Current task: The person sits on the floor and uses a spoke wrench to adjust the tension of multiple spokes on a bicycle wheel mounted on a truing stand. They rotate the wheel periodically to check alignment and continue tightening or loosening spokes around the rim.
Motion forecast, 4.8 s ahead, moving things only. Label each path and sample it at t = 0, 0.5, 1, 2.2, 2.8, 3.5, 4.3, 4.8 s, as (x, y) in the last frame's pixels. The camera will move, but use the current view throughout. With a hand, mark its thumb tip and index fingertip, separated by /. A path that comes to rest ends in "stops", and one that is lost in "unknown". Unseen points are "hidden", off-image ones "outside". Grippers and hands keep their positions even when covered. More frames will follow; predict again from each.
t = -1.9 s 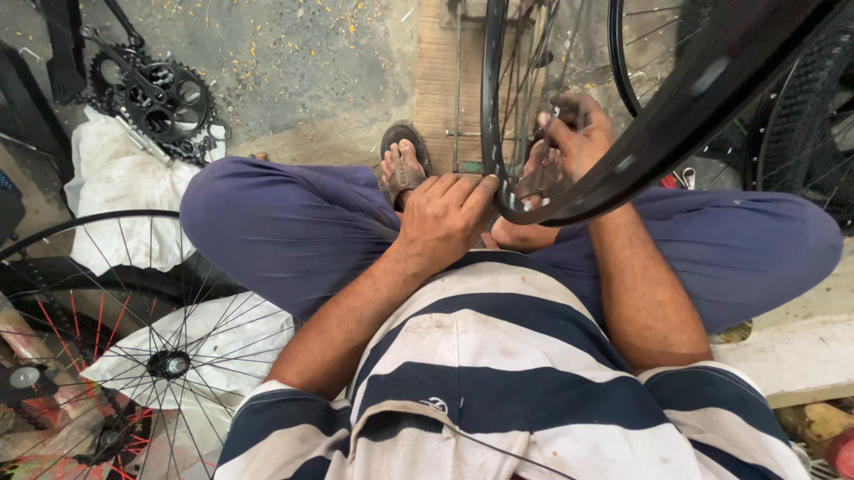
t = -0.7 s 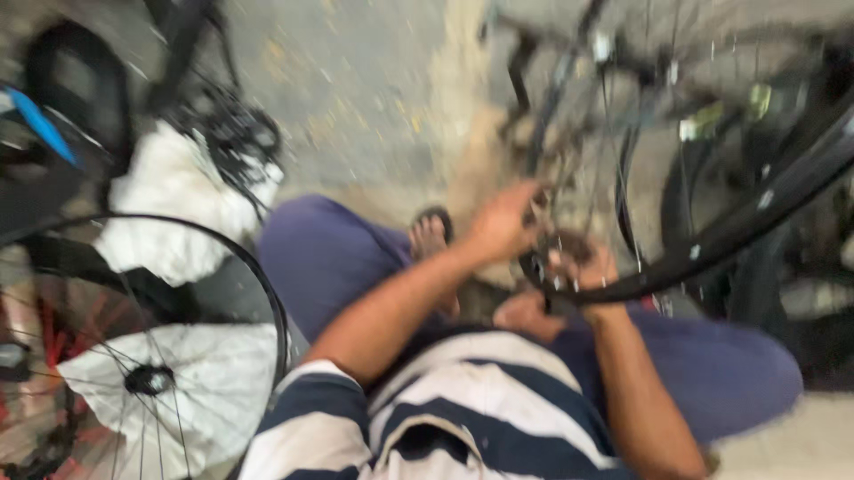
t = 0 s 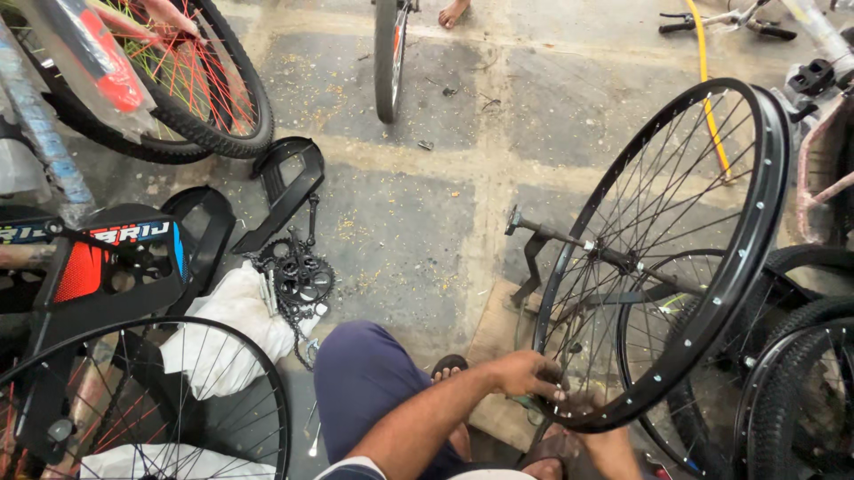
black spoked bicycle wheel without tire: (654, 253) (654, 256) (667, 332) (665, 258) (655, 260) (660, 367) (664, 256) (658, 258)
small round silver spoke wrench: (558, 389) (562, 403) (549, 365) (572, 408) (568, 406) (559, 397) (563, 388) (561, 404)
left hand: (563, 401)/(566, 390) (564, 406)/(580, 403) (549, 378)/(556, 361) (564, 401)/(586, 396) (562, 404)/(585, 397) (562, 406)/(562, 387) (578, 408)/(570, 383) (554, 404)/(556, 379)
right hand: (558, 414)/(565, 391) (568, 435)/(575, 428) (561, 442)/(570, 426) (589, 442)/(594, 435) (582, 444)/(588, 435) (593, 460)/(596, 446) (563, 433)/(567, 422) (582, 414)/(577, 399)

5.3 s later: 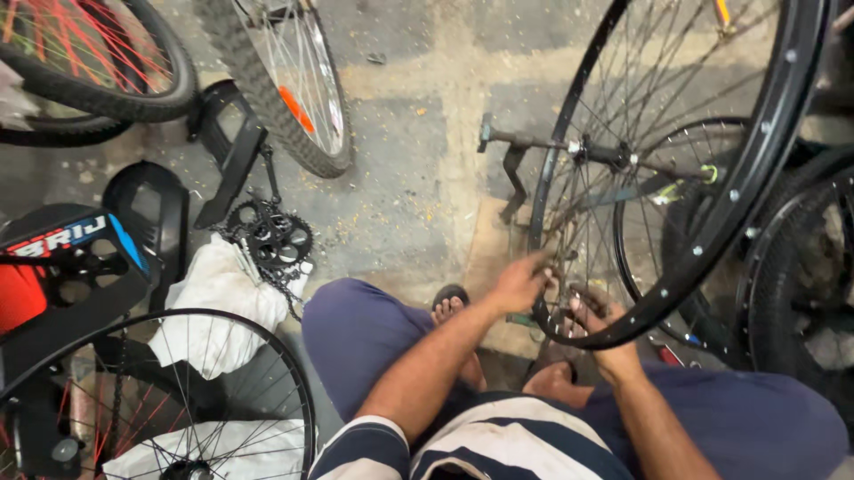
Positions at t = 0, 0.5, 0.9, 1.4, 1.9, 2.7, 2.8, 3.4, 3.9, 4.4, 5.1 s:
black spoked bicycle wheel without tire: (667, 153) (661, 153) (656, 148) (633, 142) (648, 150) (650, 258) (640, 255) (602, 262) (591, 270) (655, 256) (664, 258)
small round silver spoke wrench: (571, 307) (558, 294) (558, 293) (551, 288) (569, 319) hidden hidden hidden hidden hidden (586, 308)
left hand: (553, 270)/(555, 252) (554, 268)/(557, 257) (560, 281)/(559, 267) (560, 305)/(548, 284) (562, 323)/(574, 304) (554, 312)/(550, 303) (537, 285)/(530, 282) (530, 262)/(527, 261) (534, 269)/(535, 265) (557, 281)/(560, 264) (568, 289)/(570, 276)
right hand: (570, 303)/(568, 287) (555, 297)/(556, 280) (551, 305)/(551, 291) (553, 336)/(556, 325) (586, 352)/(590, 343) (595, 299)/(602, 288) (588, 298)/(594, 291) (542, 273)/(550, 244) (543, 265)/(549, 257) (571, 302)/(574, 294) (575, 307)/(573, 293)

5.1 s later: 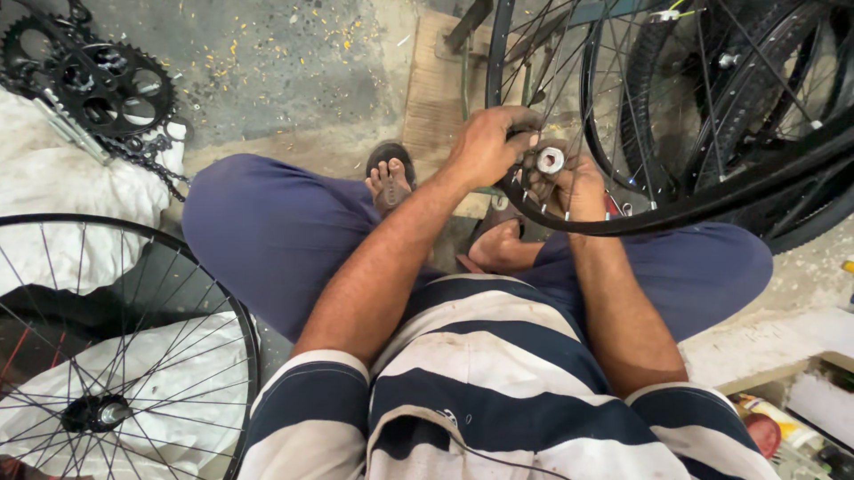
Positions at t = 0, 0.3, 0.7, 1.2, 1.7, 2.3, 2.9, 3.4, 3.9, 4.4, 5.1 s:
black spoked bicycle wheel without tire: (654, 93) (647, 96) (641, 101) (650, 103) (648, 56) outside outside (640, 104) (649, 94) outside outside
small round silver spoke wrench: (550, 160) (548, 163) (527, 161) (522, 166) (522, 161) (523, 155) (523, 166) (550, 172) (520, 166) (505, 162) (505, 152)
left hand: (533, 139)/(536, 121) (533, 136)/(536, 120) (533, 136)/(537, 118) (529, 139)/(532, 123) (516, 155)/(514, 138) (537, 171)/(517, 139) (525, 175)/(533, 141) (521, 130)/(527, 113) (534, 143)/(538, 124) (527, 129)/(531, 112) (521, 106)/(519, 92)
right hand: (538, 159)/(536, 142) (537, 165)/(536, 146) (534, 161)/(529, 145) (521, 171)/(524, 153) (517, 202)/(530, 198) (521, 199)/(527, 190) (545, 178)/(555, 180) (550, 174)/(550, 150) (519, 176)/(526, 152) (510, 159)/(504, 131) (506, 157)/(503, 127)

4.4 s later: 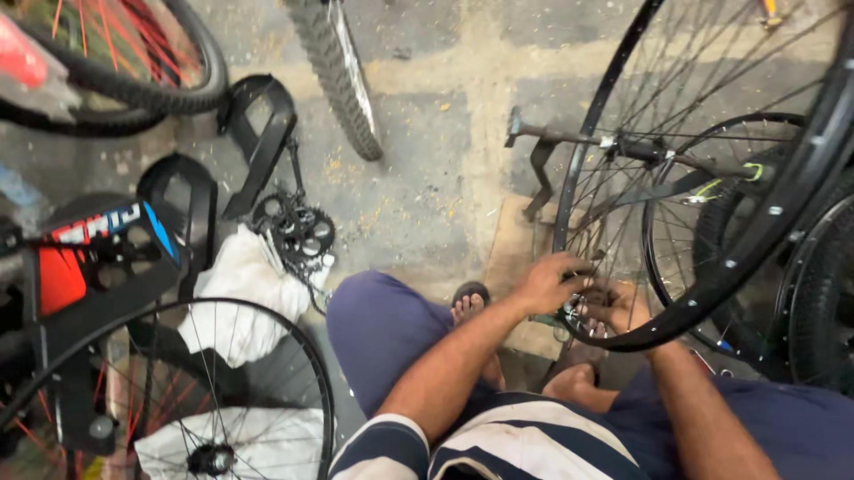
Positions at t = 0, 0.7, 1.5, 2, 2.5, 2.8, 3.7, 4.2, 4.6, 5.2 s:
black spoked bicycle wheel without tire: (694, 153) (689, 159) (687, 167) (684, 185) (684, 258) (674, 275) (676, 280) (677, 278) (684, 275) (704, 271)
small round silver spoke wrench: (572, 308) (575, 302) (597, 292) (602, 285) (608, 277) (635, 312) (601, 336) (598, 336) (617, 316) (590, 306)
left hand: (590, 281)/(593, 268) (581, 263)/(581, 253) (599, 284)/(588, 250) (596, 286)/(587, 252) (645, 356)/(647, 316) (576, 365)/(591, 333) (573, 371)/(586, 339) (576, 366)/(586, 337) (582, 373)/(589, 341) (595, 278)/(596, 265)
right hand: (577, 306)/(571, 283) (575, 306)/(572, 280) (598, 275)/(579, 270) (569, 300)/(577, 291) (597, 284)/(602, 263) (640, 307)/(635, 295) (598, 317)/(596, 323) (598, 309)/(593, 320) (617, 315)/(613, 304) (596, 316)/(592, 302)

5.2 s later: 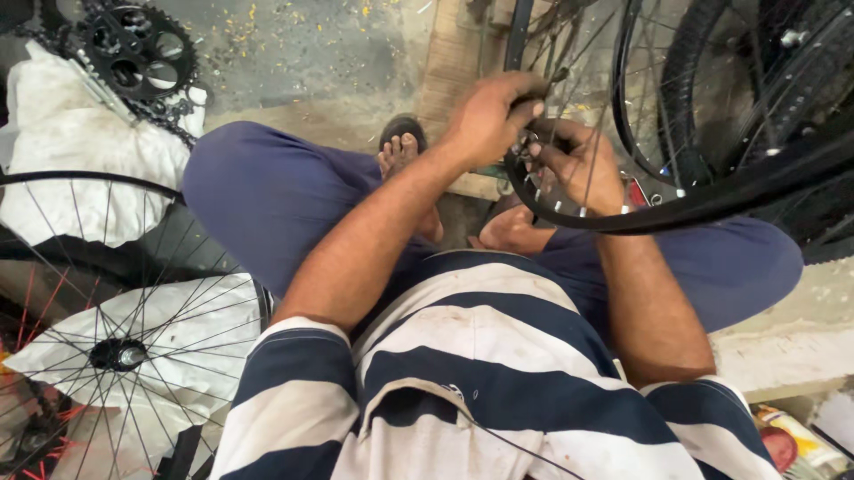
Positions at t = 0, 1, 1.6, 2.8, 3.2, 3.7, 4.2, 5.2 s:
black spoked bicycle wheel without tire: (667, 93) (707, 43) outside (697, 21) (666, 73) (667, 87) (678, 76) (663, 108)
small round silver spoke wrench: (527, 141) (545, 175) (526, 140) (542, 179) (534, 161) (529, 149) (526, 155) (523, 144)
left hand: (538, 106)/(541, 87) (543, 192)/(547, 169) (530, 149)/(532, 116) (535, 183)/(559, 162) (526, 157)/(518, 132) (529, 113)/(535, 97) (528, 162)/(527, 133) (528, 139)/(532, 113)
right hand: (533, 154)/(531, 136) (551, 206)/(552, 197) (561, 204)/(571, 200) (561, 221)/(565, 208) (536, 169)/(530, 139) (530, 156)/(537, 125) (536, 174)/(544, 148) (556, 218)/(553, 210)

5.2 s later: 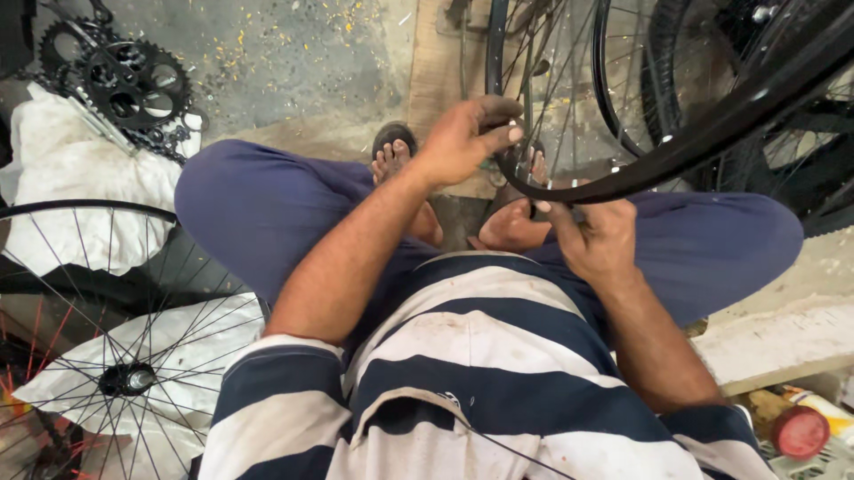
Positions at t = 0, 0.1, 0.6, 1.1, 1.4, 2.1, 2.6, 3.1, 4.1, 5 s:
black spoked bicycle wheel without tire: (647, 80) (646, 79) (643, 81) (649, 65) (667, 6) (598, 59) (602, 88) (621, 72) (624, 74) (662, 75)
small round silver spoke wrench: (514, 133) (511, 116) (521, 144) (520, 145) (527, 157) (503, 134) (509, 112) (503, 118) (506, 114) (518, 96)
left hand: (518, 126)/(519, 102) (515, 122)/(516, 102) (515, 146)/(527, 122) (537, 147)/(514, 128) (522, 167)/(540, 140) (491, 149)/(487, 130) (515, 209)/(529, 178) (517, 206)/(528, 178) (514, 208)/(526, 179) (576, 230)/(568, 177)
right hand: (552, 201)/(549, 192) (554, 201)/(551, 191) (567, 202)/(571, 189) (544, 194)/(542, 182) (564, 198)/(562, 186) (498, 141)/(493, 115) (514, 115)/(508, 96) (495, 130)/(502, 104) (494, 130)/(512, 108) (511, 107)/(518, 72)

